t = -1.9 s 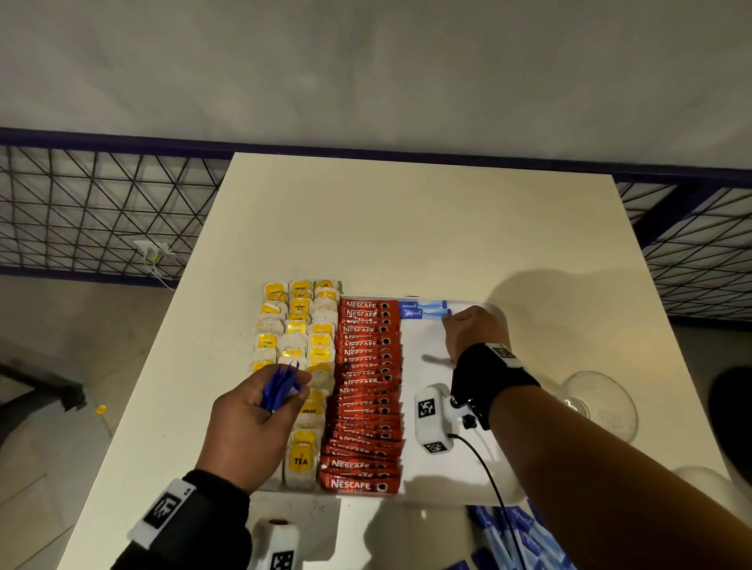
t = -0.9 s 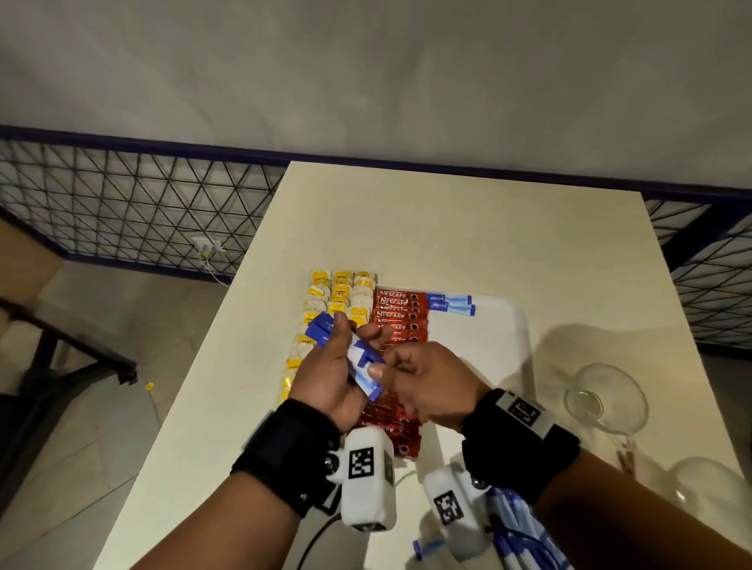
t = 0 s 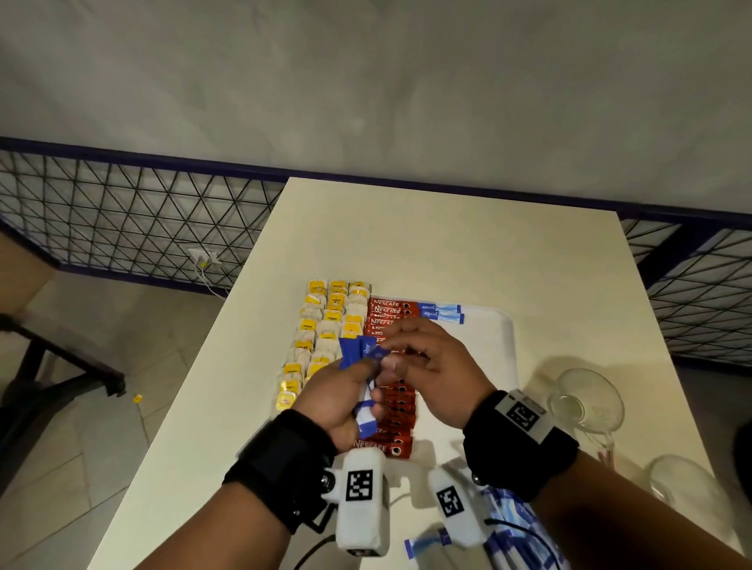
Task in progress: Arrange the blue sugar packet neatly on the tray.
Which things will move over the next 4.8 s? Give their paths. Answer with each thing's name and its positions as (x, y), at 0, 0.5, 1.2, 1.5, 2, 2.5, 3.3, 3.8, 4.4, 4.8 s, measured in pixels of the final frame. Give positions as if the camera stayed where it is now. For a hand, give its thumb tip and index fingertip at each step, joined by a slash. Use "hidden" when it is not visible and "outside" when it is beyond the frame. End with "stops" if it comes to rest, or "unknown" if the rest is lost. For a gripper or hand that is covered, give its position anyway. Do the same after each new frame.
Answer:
bunch of blue sugar packets: (358, 374) (344, 334) (309, 350) (307, 353) (307, 356) (342, 362) (383, 357) (350, 332) (313, 348) (314, 351)
blue sugar packet: (374, 351) (398, 336) (441, 327) (441, 322) stops
blue sugar packet: hidden hidden hidden hidden hidden hidden (409, 340) (403, 335) (442, 331) (441, 325)
left hand: (373, 354)/(381, 357) (373, 335)/(364, 332) (333, 349)/(329, 349) (331, 352)/(328, 354) (331, 354)/(329, 359) (367, 366)/(366, 361) (404, 358)/(408, 364) (381, 335)/(380, 341) (336, 347)/(339, 353) (335, 351)/(340, 359)
right hand: (383, 360)/(375, 350) (423, 343)/(423, 342) (466, 324)/(463, 329) (462, 318)/(463, 327) (460, 316)/(466, 324) (415, 308)/(418, 315) (408, 359)/(412, 360) (422, 353)/(426, 342) (461, 332)/(462, 336) (462, 324)/(464, 329)

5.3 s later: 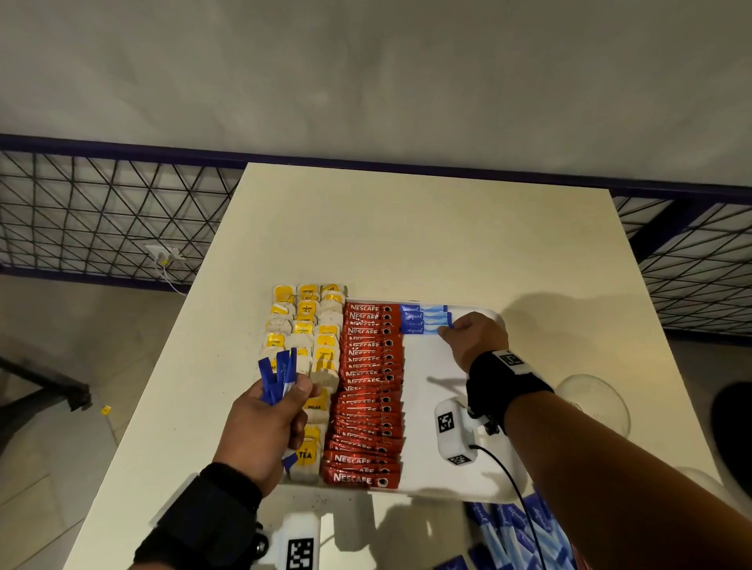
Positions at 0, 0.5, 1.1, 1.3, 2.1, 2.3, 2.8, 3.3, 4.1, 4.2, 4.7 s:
bunch of blue sugar packets: (278, 382) (288, 384) (330, 381) (347, 394) (311, 376) (323, 374) (268, 389) (273, 387) (309, 385) (316, 391) (312, 392)
blue sugar packet: hidden hidden (373, 375) (390, 384) (384, 368) (395, 366) (430, 342) (424, 333) stops
blue sugar packet: hidden hidden hidden hidden hidden hidden hidden hidden (324, 378) (330, 369) (376, 396)
left hand: (304, 380)/(312, 388) (307, 393)/(314, 388) (359, 382)/(356, 383) (378, 404)/(372, 398) (345, 362)/(348, 367) (354, 364)/(360, 371) (298, 381)/(303, 391) (302, 381)/(306, 390) (315, 365)/(331, 361) (324, 360)/(344, 357) (331, 372)/(335, 394)
right hand: (441, 324)/(453, 330) (442, 317)/(459, 322) (396, 348)/(398, 355) (406, 351)/(402, 350) (417, 369)/(415, 363) (424, 358)/(423, 357) (457, 340)/(452, 339) (444, 332)/(448, 335) (379, 359)/(388, 369) (353, 397)/(361, 401) (411, 396)/(410, 415)

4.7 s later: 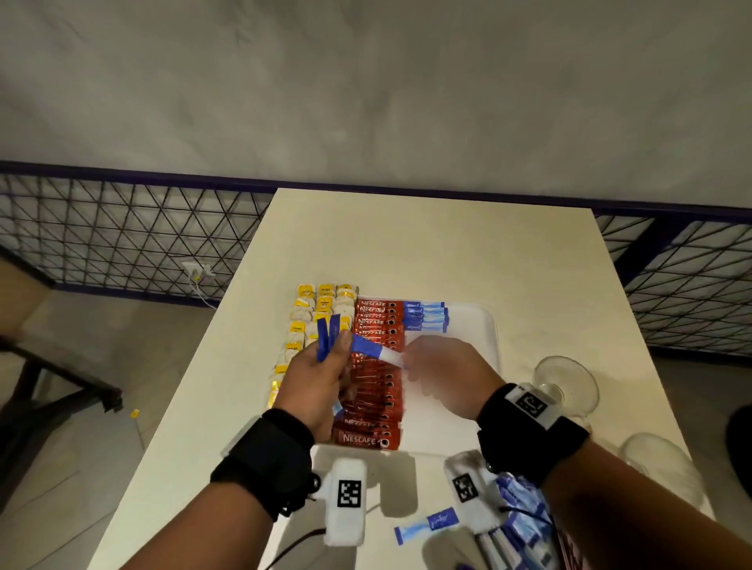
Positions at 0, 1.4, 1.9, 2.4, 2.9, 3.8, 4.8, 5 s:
bunch of blue sugar packets: (329, 344) (320, 358) (301, 367) (300, 367) (330, 370) (366, 355) (328, 352) (308, 360)
blue sugar packet: (378, 351) (439, 342) (427, 334) (426, 332) hidden hidden (426, 331) (426, 331)
blue sugar packet: hidden hidden hidden hidden hidden (415, 404) (426, 337) (428, 340)
left hand: (344, 328)/(347, 349) (340, 354)/(341, 367) (319, 365)/(320, 377) (318, 366)/(319, 377) (341, 378)/(355, 379) (390, 366)/(395, 374) (352, 352)/(356, 360) (329, 360)/(333, 369)
right hand: (406, 356)/(405, 367) (457, 346)/(458, 344) (445, 332)/(449, 333) (440, 329)/(447, 333) (409, 321)/(415, 326) (393, 364)/(403, 359) (443, 343)/(443, 341) (448, 345)/(448, 344)

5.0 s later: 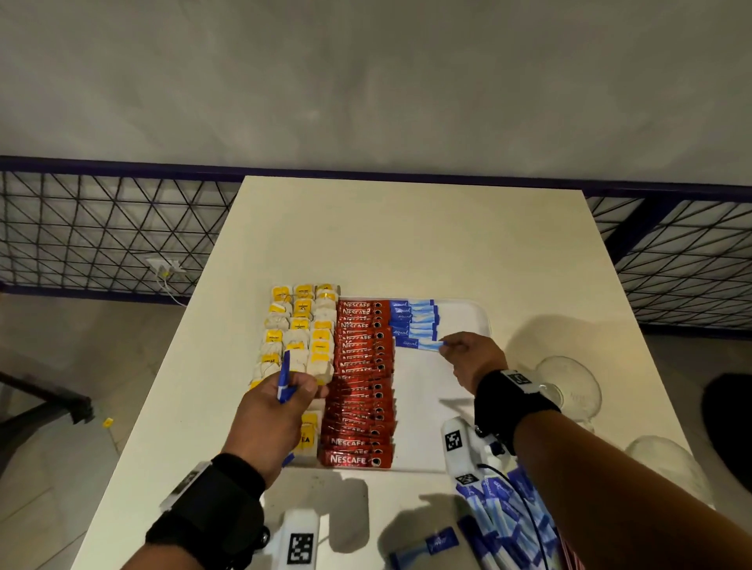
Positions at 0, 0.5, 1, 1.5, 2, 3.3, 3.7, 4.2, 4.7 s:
bunch of blue sugar packets: (284, 381) (275, 383) (277, 385) (276, 386) (331, 389) (342, 386) (340, 375) (306, 390) (287, 396)
blue sugar packet: hidden hidden hidden hidden hidden (398, 355) (388, 378) (434, 348) (416, 341)
left hand: (309, 380)/(314, 389) (298, 384)/(303, 392) (299, 385)/(303, 395) (299, 387)/(303, 396) (340, 391)/(353, 409) (374, 380)/(371, 381) (371, 364)/(371, 379) (337, 371)/(342, 383) (313, 378)/(319, 390)
right hand: (439, 347)/(440, 346) (440, 333)/(438, 331) (438, 332)/(439, 331) (437, 331)/(443, 328) (395, 341)/(395, 343) (388, 371)/(391, 371) (394, 389)/(381, 391) (454, 349)/(451, 346) (437, 341)/(439, 334)

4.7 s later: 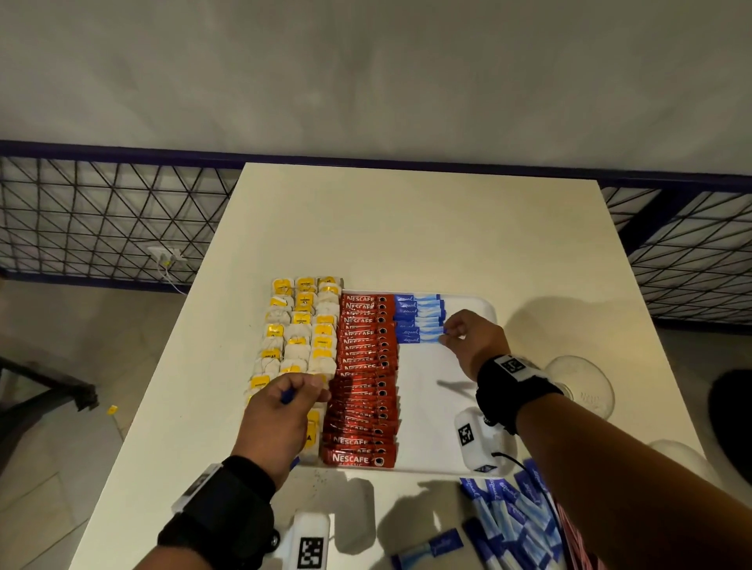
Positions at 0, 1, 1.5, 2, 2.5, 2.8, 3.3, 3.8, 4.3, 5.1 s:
blue sugar packet: hidden hidden (345, 373) (389, 345) (391, 360) (435, 347) (425, 346) stops
blue sugar packet: (428, 549) (428, 549) (428, 549) (428, 549) (428, 549) (428, 549) (428, 549) (428, 549) (428, 549) (451, 554)
left hand: (314, 376)/(321, 388) (314, 374)/(321, 387) (300, 326)/(342, 318) (340, 363)/(347, 371) (327, 361)/(336, 369) (249, 368)/(249, 378) (253, 374)/(251, 373) (253, 375)/(251, 373) (254, 374)/(249, 373) outside/(455, 550)
right hand: (443, 337)/(445, 330) (443, 332)/(451, 322) (367, 353)/(365, 374) (408, 359)/(410, 366) (423, 368)/(422, 370) (456, 352)/(456, 356) (456, 344)/(453, 348) (451, 343)/(450, 347) (447, 335)/(451, 339) (524, 496)/(532, 502)

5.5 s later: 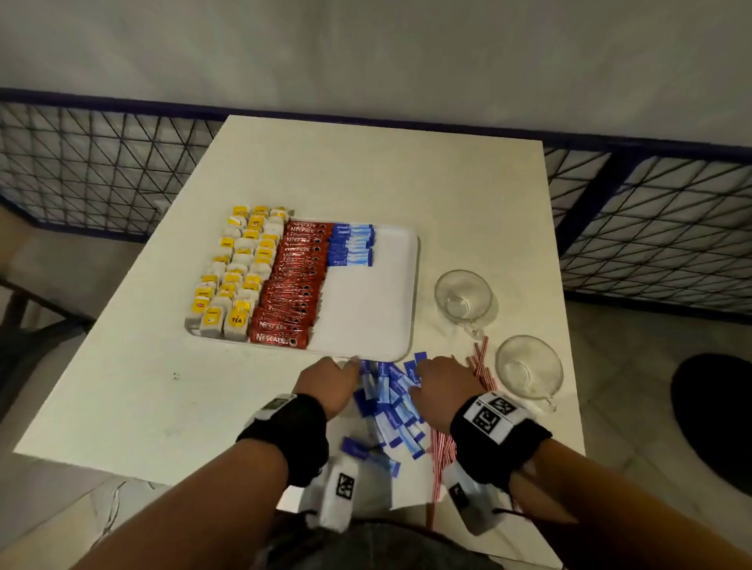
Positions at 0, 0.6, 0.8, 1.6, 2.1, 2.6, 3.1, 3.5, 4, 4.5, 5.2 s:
handful of blue sugar packets: (388, 394) (374, 389) (373, 387) (359, 383) (365, 379) (330, 347) (302, 287) (295, 289) (253, 275) (244, 283) (243, 286)
blue sugar packet: hidden hidden hidden hidden hidden hidden (326, 301) (331, 311) (340, 272) (351, 270) (349, 268)
left hand: (353, 363)/(338, 379) (384, 390)/(357, 401) (378, 387)/(355, 397) (362, 390)/(347, 391) (356, 381)/(349, 380) (332, 361)/(324, 361) (315, 295)/(321, 297) (313, 297)/(301, 305) (276, 273)/(269, 285) (264, 281)/(262, 289) (261, 284)/(261, 290)
right hand: (413, 380)/(419, 374) (393, 383)/(396, 360) (390, 388)/(387, 362) (380, 387)/(383, 399) (362, 403)/(364, 399) (377, 359)/(358, 359) (341, 326)/(329, 323) (345, 316)/(332, 326) (362, 276)/(359, 274) (367, 269)/(370, 268) (365, 266)/(371, 265)

